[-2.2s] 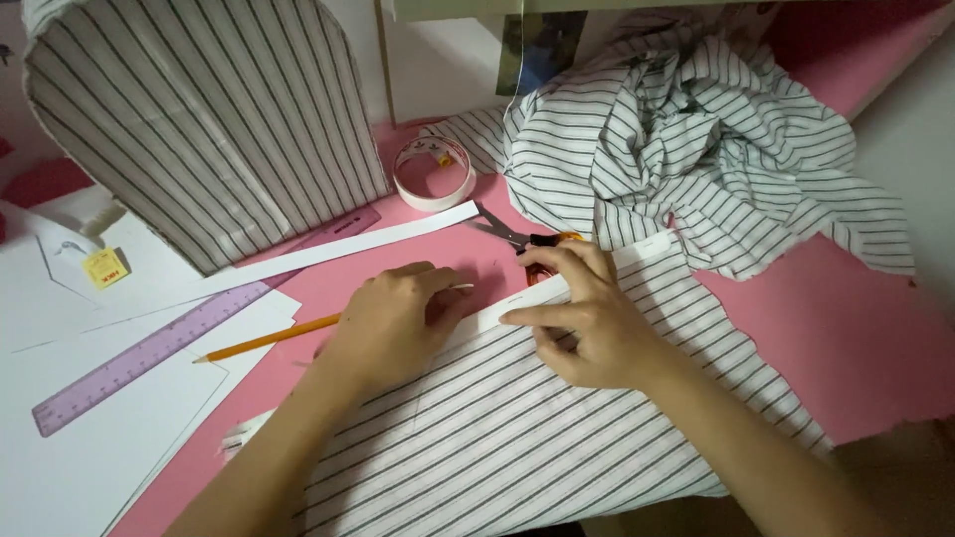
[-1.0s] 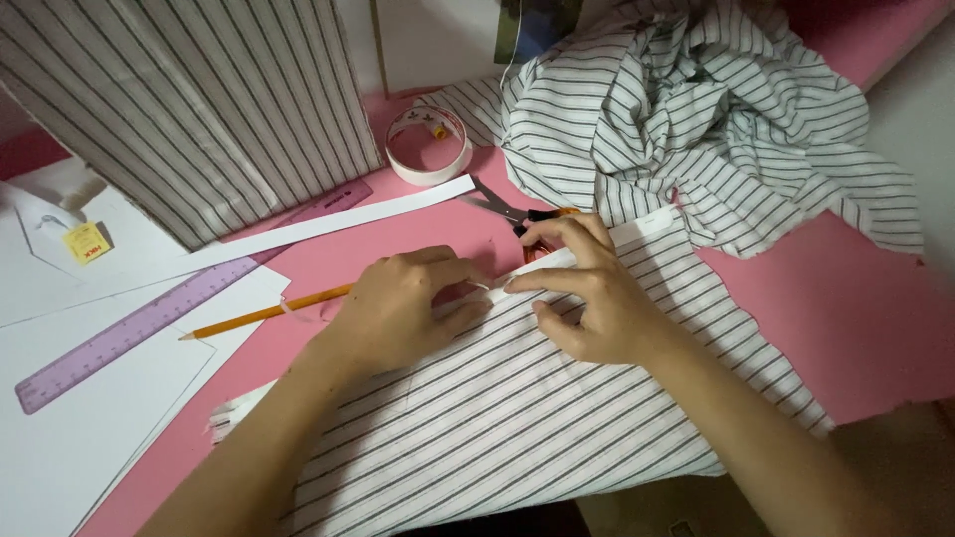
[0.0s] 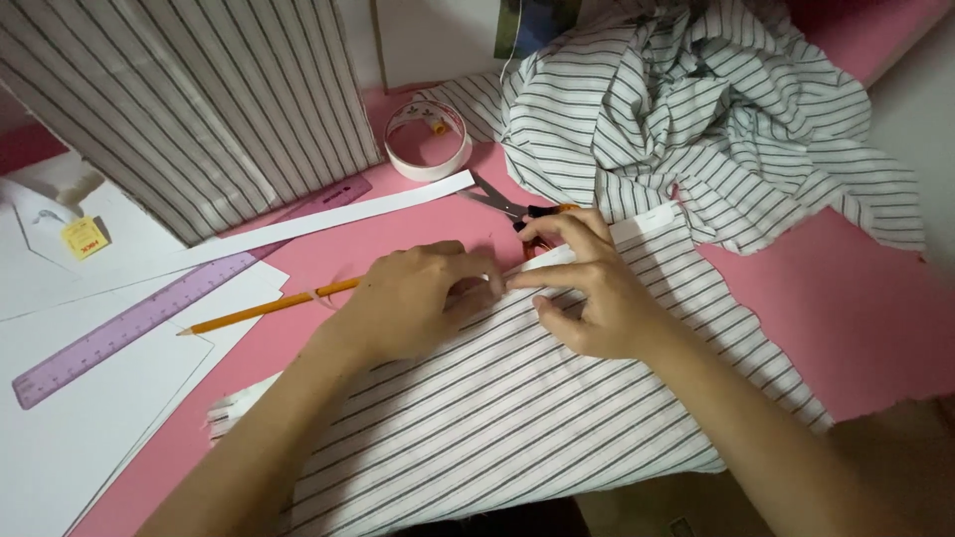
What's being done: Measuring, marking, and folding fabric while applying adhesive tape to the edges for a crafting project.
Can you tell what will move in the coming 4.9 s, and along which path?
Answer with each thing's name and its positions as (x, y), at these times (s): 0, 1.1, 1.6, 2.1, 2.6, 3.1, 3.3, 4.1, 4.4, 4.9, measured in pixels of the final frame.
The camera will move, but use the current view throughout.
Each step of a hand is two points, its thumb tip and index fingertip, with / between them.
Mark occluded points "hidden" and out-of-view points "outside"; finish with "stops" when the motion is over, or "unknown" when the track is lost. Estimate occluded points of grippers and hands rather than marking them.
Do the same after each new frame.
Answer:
thin white tape backing strip: (483, 277) (484, 275) (483, 276) (480, 276) (479, 272) (480, 302) (474, 302) (482, 252) (499, 242) (494, 245)
left hand: (490, 298)/(496, 288) (488, 293)/(497, 279) (489, 295)/(490, 284) (487, 298)/(494, 285) (483, 297)/(492, 277) (476, 312)/(467, 300) (477, 310)/(470, 301) (496, 295)/(479, 299) (498, 292)/(474, 283) (502, 292)/(472, 290)
right hand: (539, 303)/(509, 289) (541, 302)/(510, 293) (541, 300)/(511, 293) (539, 301)/(507, 291) (541, 300)/(510, 290) (541, 303)/(513, 292) (541, 302)/(509, 290) (541, 305)/(516, 293) (543, 304)/(529, 296) (548, 304)/(524, 284)

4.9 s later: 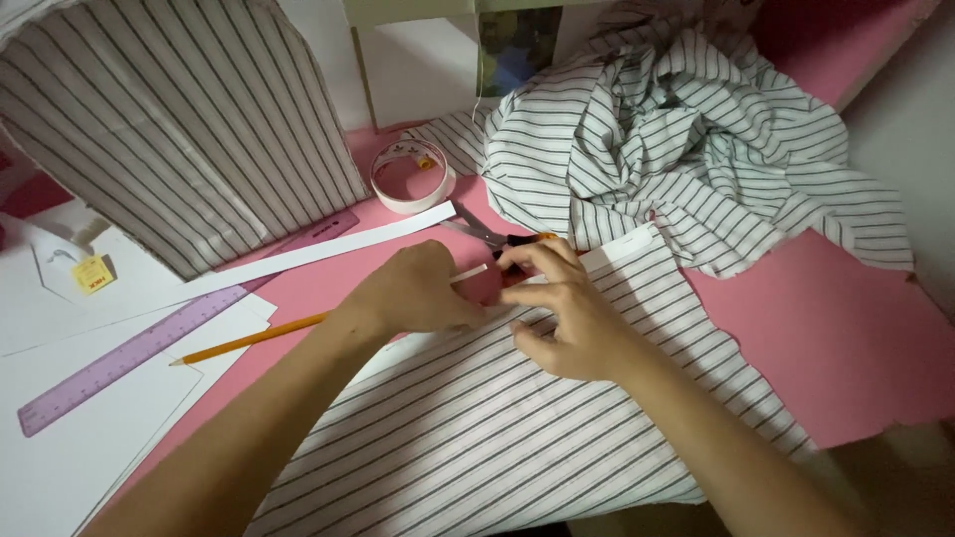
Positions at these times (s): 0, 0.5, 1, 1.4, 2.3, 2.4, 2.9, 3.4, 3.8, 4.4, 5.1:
flat striped fabric panel: (515, 410) (515, 410) (515, 410) (515, 410) (515, 410) (515, 410) (515, 410) (515, 410) (515, 410) (515, 410) (488, 414)
thin white tape backing strip: (469, 274) (482, 276) (307, 314) (247, 336) outside outside (21, 247) outside outside outside outside
left hand: (476, 320)/(449, 318) (498, 325)/(461, 311) (292, 302)/(281, 336) (202, 309)/(185, 314) outside outside outside outside outside outside (340, 403)/(366, 366)
right hand: (521, 330)/(498, 312) (521, 331)/(516, 323) (507, 325)/(482, 308) (493, 330)/(479, 305) (490, 330)/(474, 319) (489, 330)/(476, 323) (486, 329)/(470, 279) (496, 325)/(481, 285) (512, 253)/(500, 270) (500, 329)/(483, 288) (494, 342)/(492, 288)

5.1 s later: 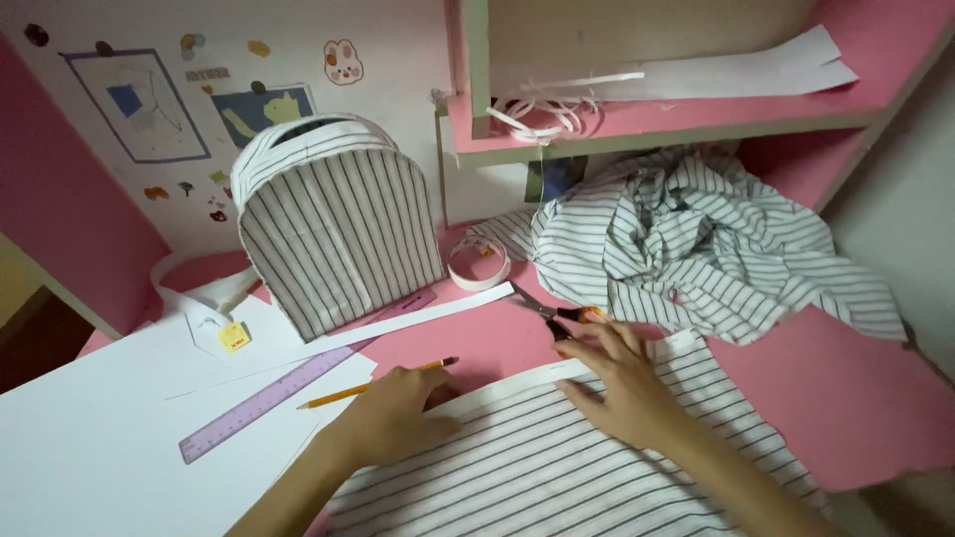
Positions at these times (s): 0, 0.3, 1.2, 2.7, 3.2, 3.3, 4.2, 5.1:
flat striped fabric panel: (552, 455) (537, 457) (534, 457) (543, 461) (540, 463) (541, 462) (547, 468) (545, 475)
left hand: (451, 428)/(462, 404) (431, 417)/(446, 390) (452, 393)/(456, 361) (477, 384)/(514, 383) (483, 382)/(480, 396) (480, 385)/(502, 361) (481, 388)/(502, 383) (525, 399)/(546, 392)
right hand: (558, 389)/(553, 346) (580, 388)/(568, 345) (552, 381)/(542, 365) (529, 411)/(517, 378) (521, 415)/(514, 402) (521, 416)/(516, 403) (529, 415)/(523, 398) (529, 427)/(534, 411)

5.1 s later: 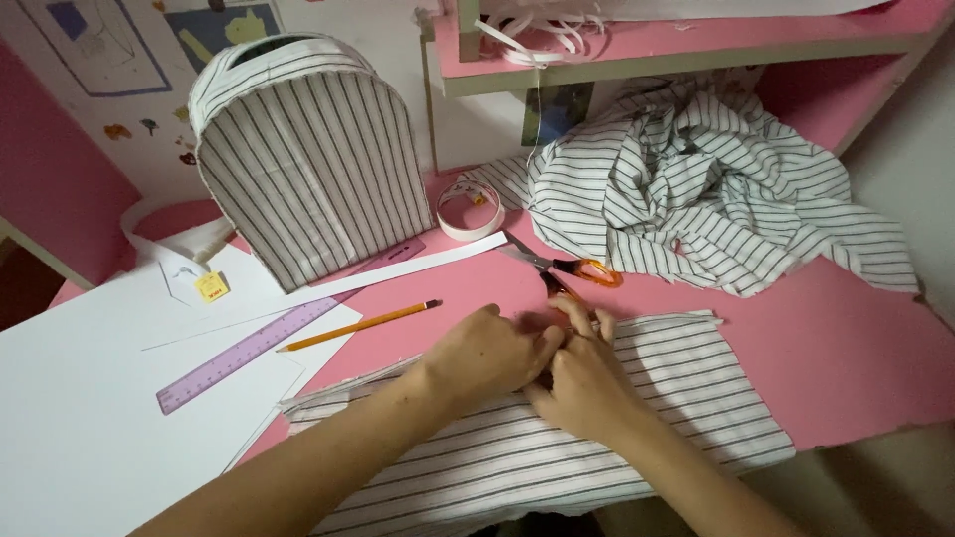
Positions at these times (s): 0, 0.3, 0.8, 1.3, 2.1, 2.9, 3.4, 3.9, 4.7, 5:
flat striped fabric panel: (534, 427) (537, 430) (536, 426) (532, 421) (527, 412) (537, 411) (533, 408) stops
left hand: (515, 351)/(537, 344) (475, 347)/(504, 349) (464, 401)/(500, 347) (429, 372)/(441, 325) (446, 337)/(439, 347) (421, 372)/(458, 357) (431, 363)/(450, 348) (458, 412)/(451, 337) (400, 410)/(320, 359) (349, 401)/(288, 354)
right hand: (518, 379)/(524, 363) (521, 375)/(522, 361) (517, 369)/(506, 342) (513, 367)/(500, 330) (469, 364)/(461, 317) (470, 388)/(466, 336) (461, 407)/(460, 337) (461, 412)/(451, 340) stops

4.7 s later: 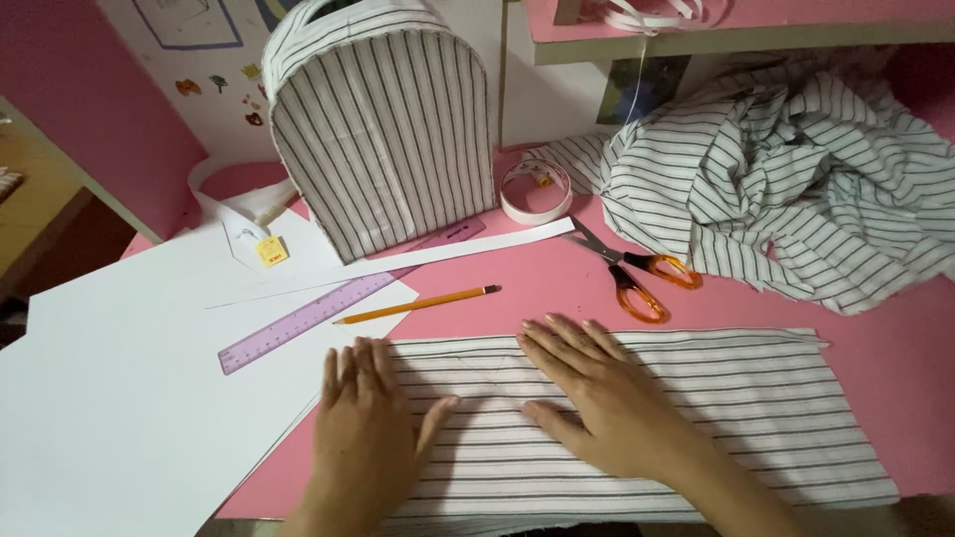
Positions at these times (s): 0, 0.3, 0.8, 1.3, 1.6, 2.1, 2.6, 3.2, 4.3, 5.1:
flat striped fabric panel: (604, 424) (604, 424) (604, 424) (604, 424) (604, 424) (604, 424) (618, 449) (625, 467) (645, 475) (587, 483)
left hand: (455, 400)/(378, 338) (406, 385)/(347, 330) (550, 404)/(538, 321) (543, 402)/(545, 321) (544, 406)/(545, 321) (541, 400)/(543, 324) (532, 380)/(527, 359) (573, 358)/(560, 372) (613, 395)/(604, 403) (532, 396)/(514, 425)
right hand: (524, 410)/(517, 333) (524, 412)/(516, 336) (538, 409)/(545, 323) (635, 415)/(654, 327) (717, 397)/(726, 315) (778, 364)/(809, 308) (762, 372)/(760, 343) (622, 387)/(617, 382) (702, 392)/(668, 357) (748, 437)/(707, 419)

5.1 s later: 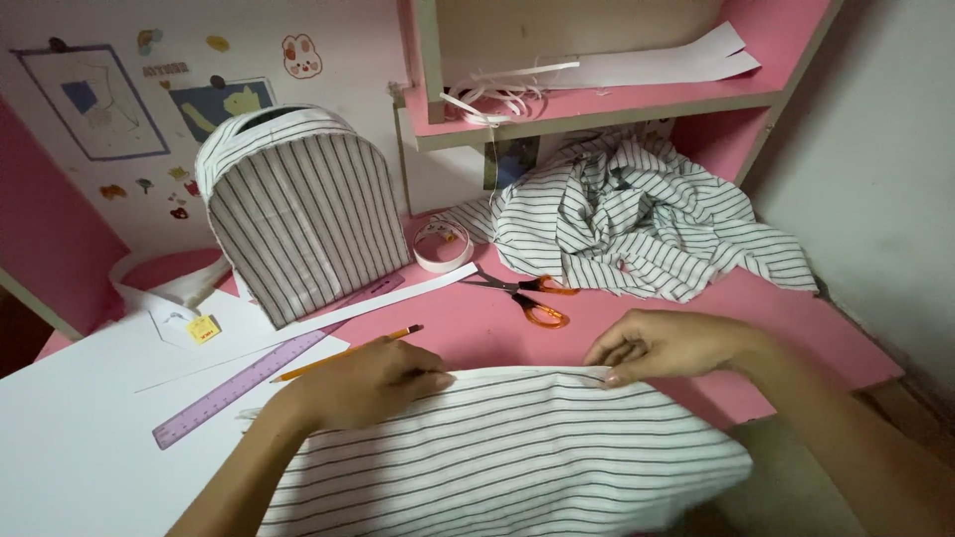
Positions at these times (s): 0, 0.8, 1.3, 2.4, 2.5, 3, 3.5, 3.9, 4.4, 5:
flat striped fabric panel: (500, 447) (474, 435) (477, 429) (440, 318) (440, 318) (440, 318) (440, 318) (440, 325) (439, 317) (492, 380)
left hand: (445, 382)/(436, 410) (395, 396)/(405, 386) (385, 414)/(337, 401) (329, 436)/(348, 404) (430, 439)/(452, 405) (463, 413)/(446, 356) (308, 452)/(271, 398) (369, 425)/(394, 400) (371, 390)/(368, 390) (275, 376)/(217, 417)
right hand: (602, 384)/(579, 381) (633, 354)/(611, 332) (637, 339)/(630, 332) (612, 376)/(577, 362) (541, 415)/(520, 363) (514, 421)/(505, 340) (581, 396)/(577, 325) (603, 377)/(597, 353) (608, 364)/(600, 341) (733, 259)/(723, 244)

